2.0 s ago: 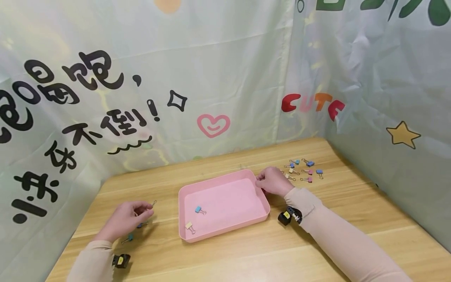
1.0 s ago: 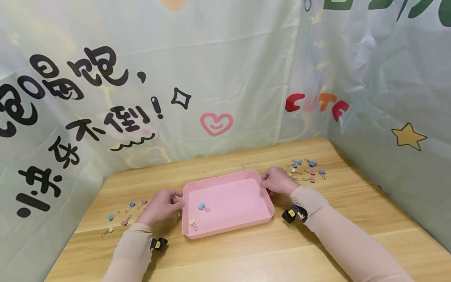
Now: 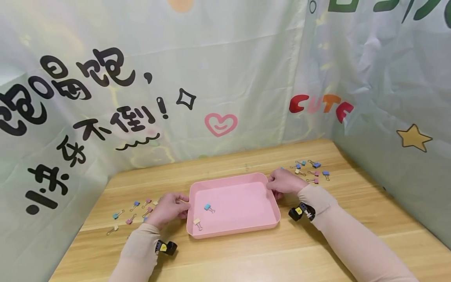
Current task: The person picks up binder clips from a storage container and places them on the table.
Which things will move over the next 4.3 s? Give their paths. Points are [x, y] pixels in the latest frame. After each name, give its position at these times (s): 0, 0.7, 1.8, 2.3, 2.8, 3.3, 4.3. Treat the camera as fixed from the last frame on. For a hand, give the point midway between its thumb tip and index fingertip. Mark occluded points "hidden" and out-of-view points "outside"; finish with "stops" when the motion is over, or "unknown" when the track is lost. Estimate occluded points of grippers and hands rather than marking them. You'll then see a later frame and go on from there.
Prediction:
blue binder clip: [209, 208] [209, 208] [209, 208] [206, 207] [204, 209] [205, 208] [275, 169]
right hand: [275, 188] [267, 173] [219, 189] [213, 211] [210, 213] [211, 209] [280, 173]

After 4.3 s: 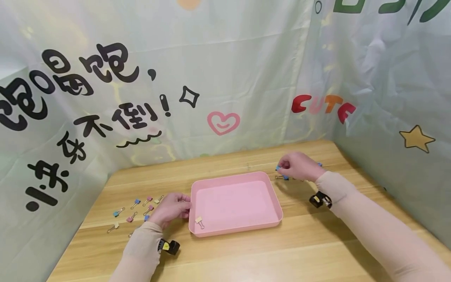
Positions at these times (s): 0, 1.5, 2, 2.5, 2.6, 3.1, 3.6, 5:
blue binder clip: [278, 168] [313, 188] stops
right hand: [283, 172] [312, 178] [282, 168] [246, 173] [240, 176] [217, 198] [207, 218] [205, 214]

